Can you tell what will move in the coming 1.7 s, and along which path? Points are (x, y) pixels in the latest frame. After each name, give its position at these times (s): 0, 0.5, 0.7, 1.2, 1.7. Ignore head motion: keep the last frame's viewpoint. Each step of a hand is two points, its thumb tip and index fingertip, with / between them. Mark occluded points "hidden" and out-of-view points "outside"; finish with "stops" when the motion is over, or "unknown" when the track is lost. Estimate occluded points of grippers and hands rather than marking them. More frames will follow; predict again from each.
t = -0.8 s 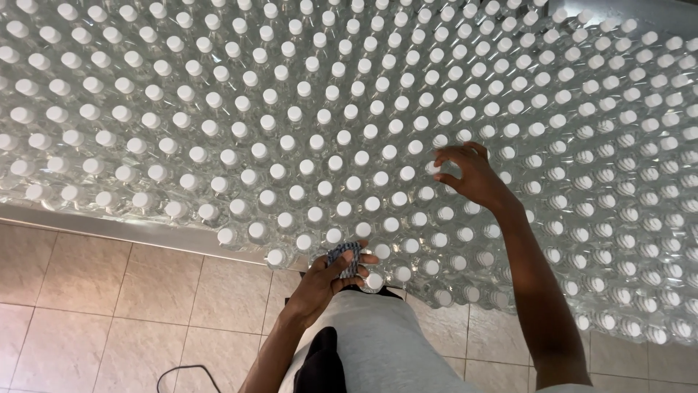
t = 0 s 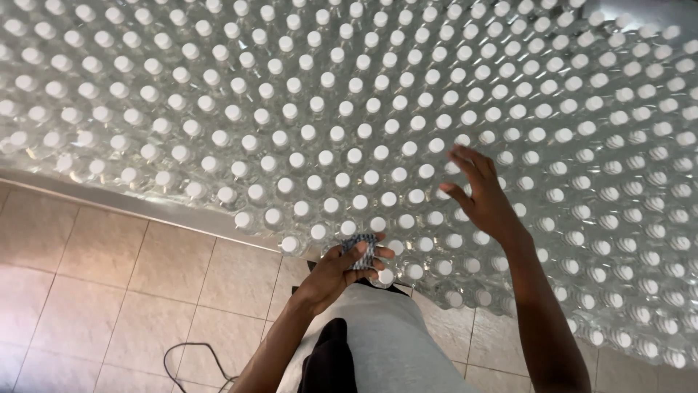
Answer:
bunch of dark patterned bottle cap seals: (361, 251) (368, 262) (372, 261) (348, 257) (338, 257)
left hand: (364, 243)/(383, 238) (378, 254)/(393, 262) (377, 254)/(394, 259) (348, 247)/(368, 243) (338, 248)/(358, 240)
right hand: (446, 188)/(447, 154) (376, 258)/(372, 242) (383, 248)/(381, 235) (401, 187)/(391, 180) (473, 101)/(462, 95)

